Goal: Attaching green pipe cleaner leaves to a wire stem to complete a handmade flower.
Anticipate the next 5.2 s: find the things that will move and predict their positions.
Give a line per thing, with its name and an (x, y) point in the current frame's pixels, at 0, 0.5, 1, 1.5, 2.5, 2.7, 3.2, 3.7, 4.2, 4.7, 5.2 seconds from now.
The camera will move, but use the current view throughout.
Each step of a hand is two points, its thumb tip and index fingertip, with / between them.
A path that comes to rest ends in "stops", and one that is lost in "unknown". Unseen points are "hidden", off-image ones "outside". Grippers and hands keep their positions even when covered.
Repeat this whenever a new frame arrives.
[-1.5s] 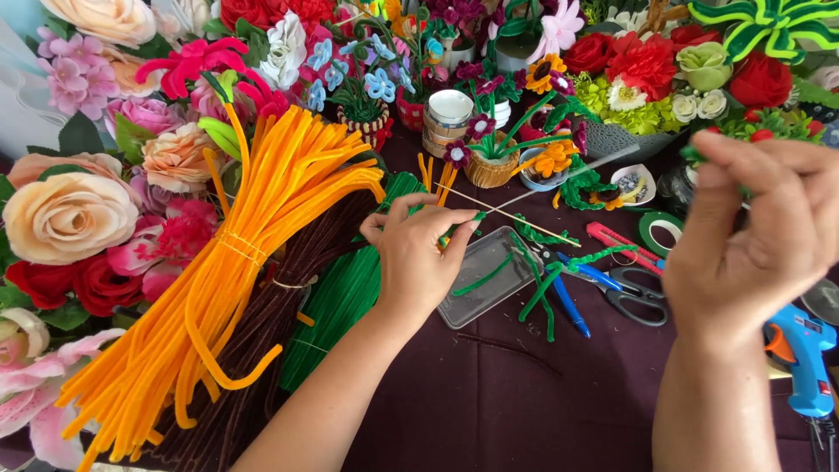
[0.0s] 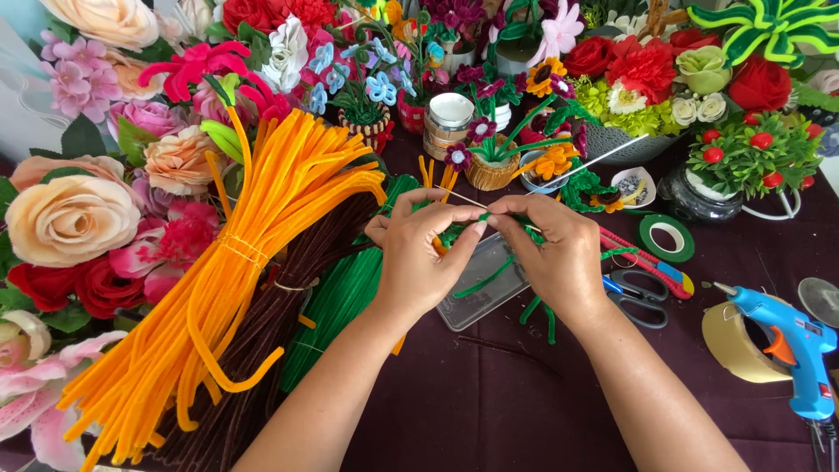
orange pipe cleaner sunflower on wire stem: (459, 229) (468, 227) (473, 217) (475, 216) (473, 223) (471, 221) (472, 233) (471, 239) (471, 244) (475, 239) (477, 234)
green pipe cleaner: (527, 231) (520, 233) (536, 235) (530, 235) (523, 237) (521, 231) (519, 216) (515, 225) (515, 229) hidden hidden
left hand: (479, 228)/(482, 210) (463, 221)/(467, 218) (472, 223)/(479, 217) (469, 220)/(486, 211) (469, 218)/(477, 218) (466, 219)/(471, 217) (466, 229)/(468, 225) (464, 239)/(469, 240) (463, 242)/(466, 254) (466, 244)/(469, 244) (468, 240)/(471, 240)
right hand: (491, 210)/(491, 206) (484, 216)/(487, 211) (503, 207)/(504, 204) (494, 214)/(499, 214) (495, 215)/(493, 219) (488, 213)/(488, 209) (507, 207)/(487, 213) (524, 207)/(480, 222) (504, 222)/(482, 231) (490, 230)/(484, 232) (495, 223)/(490, 225)

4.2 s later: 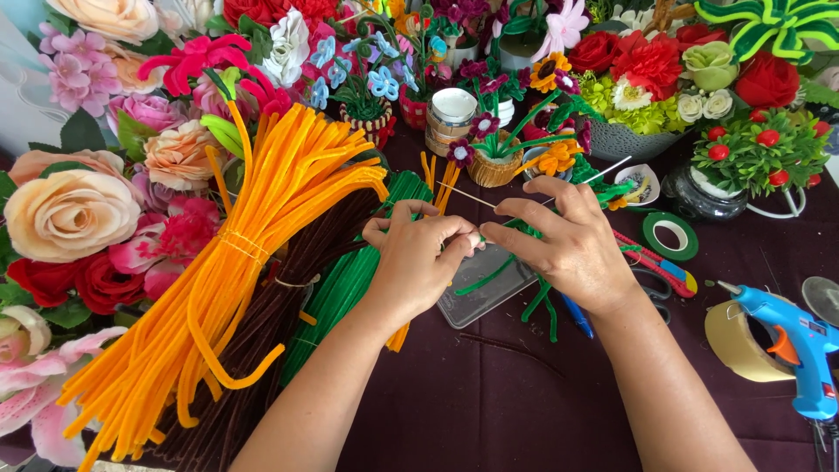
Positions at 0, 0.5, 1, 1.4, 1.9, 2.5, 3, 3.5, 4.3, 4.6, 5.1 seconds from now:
orange pipe cleaner sunflower on wire stem: (475, 241) (479, 237) (480, 232) (479, 232) (480, 234) (483, 232) (480, 231) (469, 213) (500, 304) (494, 297) (476, 221)
green pipe cleaner: (519, 227) hidden hidden hidden hidden hidden hidden (522, 233) (524, 286) (521, 285) (531, 240)
left hand: (466, 240)/(469, 252) (470, 241)/(472, 241) (472, 237)/(474, 238) (473, 236)/(475, 237) (472, 237)/(475, 240) (474, 236)/(478, 235) (471, 228)/(475, 230) (460, 213)/(466, 219) (489, 298)/(478, 312) (480, 287)/(474, 311) (462, 217)/(468, 220)
right hand: (508, 219)/(486, 229) (494, 228)/(488, 229) (499, 221)/(494, 222) (497, 219)/(492, 221) (496, 225)/(492, 225) (499, 221)/(493, 221) (492, 216)/(498, 220) (487, 219)/(485, 218) (519, 293)/(506, 292) (520, 290)/(518, 287) (496, 228)/(488, 225)

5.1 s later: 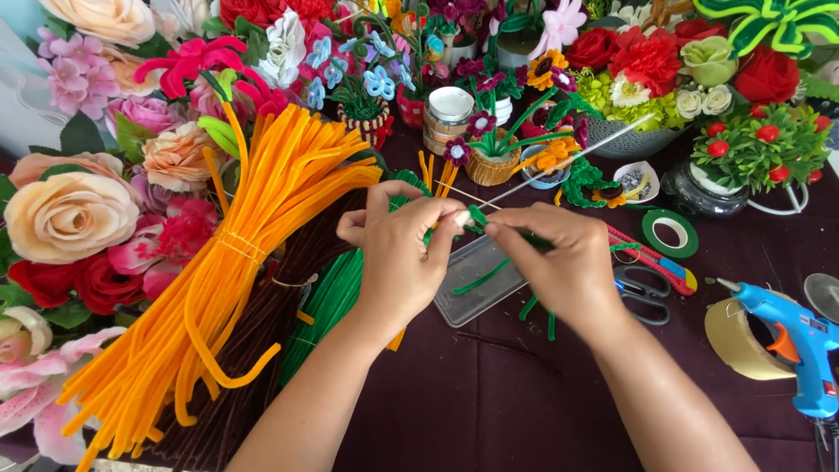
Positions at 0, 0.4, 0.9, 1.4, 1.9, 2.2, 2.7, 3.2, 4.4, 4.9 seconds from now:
orange pipe cleaner sunflower on wire stem: (469, 218) (497, 283) (475, 244) (453, 173) (450, 178) (441, 172) (443, 177) (460, 179) (461, 175) (436, 172)
green pipe cleaner: (524, 236) (520, 268) (525, 243) (518, 229) (502, 235) (497, 236) (499, 229) (495, 234) (498, 230) (506, 232)
left hand: (455, 215)/(462, 217) (485, 269)/(478, 279) (464, 238)/(489, 217) (478, 203)/(477, 191) (474, 216)/(482, 216) (462, 208)/(470, 202) (473, 210)/(481, 208) (479, 216)/(487, 228) (477, 222)/(474, 228) (469, 208)/(456, 217)
right hand: (489, 225)/(480, 221) (511, 282)/(499, 281) (493, 256)/(489, 259) (486, 231)/(484, 227) (485, 242)/(475, 234) (478, 240)/(465, 232) (481, 235)/(471, 226) (488, 234)/(476, 234) (484, 227)/(478, 234) (480, 223)/(476, 219)

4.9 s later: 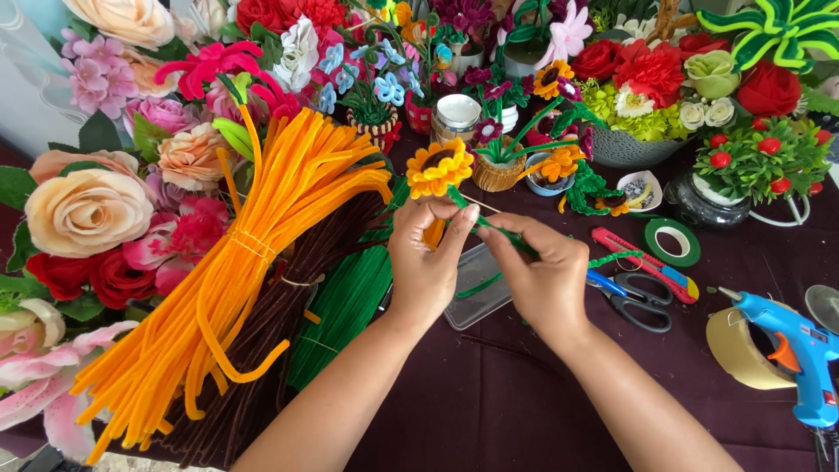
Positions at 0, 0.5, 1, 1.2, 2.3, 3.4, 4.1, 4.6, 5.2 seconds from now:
orange pipe cleaner sunflower on wire stem: (444, 177) (454, 174) (466, 169) (455, 176) (451, 164) (440, 177) (447, 168) (444, 165) (440, 175)
green pipe cleaner: (511, 237) (502, 232) (513, 230) (504, 235) (509, 233) (500, 246) (490, 246) (493, 247) (497, 238)
left hand: (475, 213)/(463, 221) (483, 226)/(477, 228) (487, 220)/(485, 229) (487, 227)/(481, 232) (480, 214)/(477, 224) (482, 216)/(477, 209) (469, 212)/(462, 211) stops

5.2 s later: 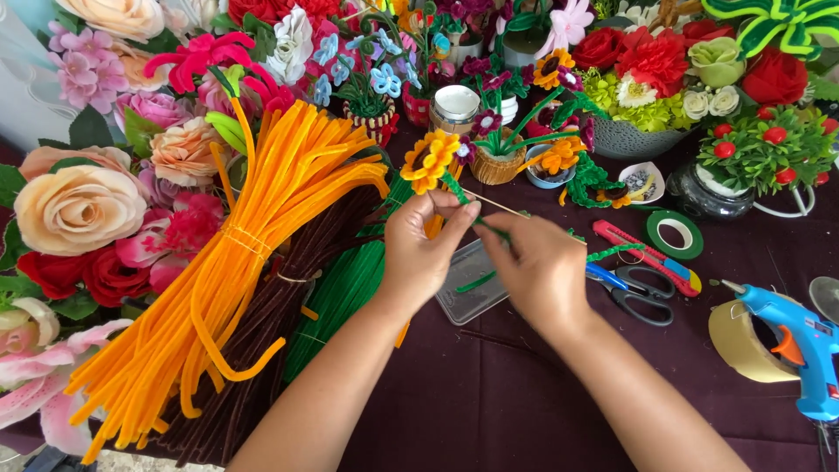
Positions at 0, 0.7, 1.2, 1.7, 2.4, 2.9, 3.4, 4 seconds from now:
orange pipe cleaner sunflower on wire stem: (437, 169) (441, 170) (436, 168) (447, 163) (428, 167) (453, 155) (484, 129) (495, 124)
green pipe cleaner: (496, 232) (491, 241) (501, 234) (495, 228) (494, 223) (493, 222) (511, 203) (507, 207)
left hand: (470, 210)/(460, 202) (468, 209)/(459, 207) (474, 209)/(468, 209) (478, 218)/(477, 202) (479, 212)/(474, 202) (480, 209)/(480, 192) (494, 181)/(498, 167) (488, 194)/(493, 174)
right hand: (482, 227)/(483, 221) (481, 236)/(477, 226) (478, 232)/(481, 229) (479, 238)/(481, 233) (482, 231)/(479, 228) (481, 226)/(483, 228) (495, 211)/(494, 208) (493, 215)/(491, 215)

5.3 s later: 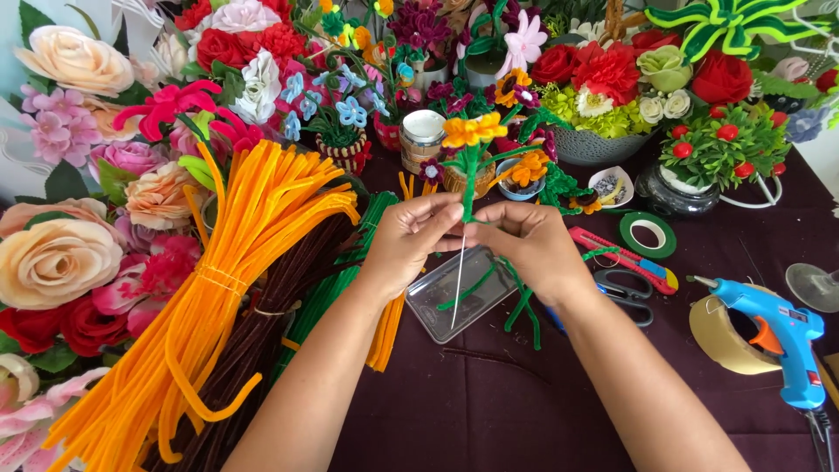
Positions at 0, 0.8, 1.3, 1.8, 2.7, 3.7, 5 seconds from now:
orange pipe cleaner sunflower on wire stem: (473, 143) (433, 155) (434, 153) (445, 142) (433, 150) (446, 146) (466, 139)
green pipe cleaner: (482, 222) (485, 238) (479, 220) (490, 230) (479, 243) (502, 225) (498, 214)
right hand: (468, 233)/(468, 231) (471, 223)/(466, 216) (463, 229)/(463, 224) (461, 229)/(462, 227) (475, 231)/(467, 226) (463, 222)/(466, 225) (498, 211)/(487, 216)

